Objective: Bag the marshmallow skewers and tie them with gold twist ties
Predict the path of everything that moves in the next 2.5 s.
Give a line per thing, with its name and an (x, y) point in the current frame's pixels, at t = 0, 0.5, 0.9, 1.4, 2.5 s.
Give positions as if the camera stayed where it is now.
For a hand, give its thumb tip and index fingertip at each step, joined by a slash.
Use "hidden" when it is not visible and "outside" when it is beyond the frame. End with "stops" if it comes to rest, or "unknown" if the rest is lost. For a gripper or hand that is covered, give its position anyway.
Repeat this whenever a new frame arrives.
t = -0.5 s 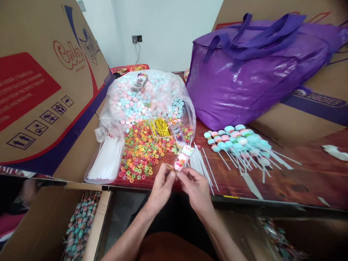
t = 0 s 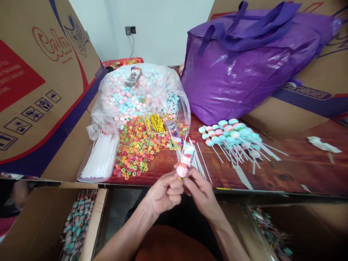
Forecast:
bagged marshmallow skewer: (186, 159) (193, 166) (191, 160) (197, 195) hidden
left hand: (180, 174)/(176, 178) (187, 176)/(186, 179) (189, 173)/(183, 177) unknown

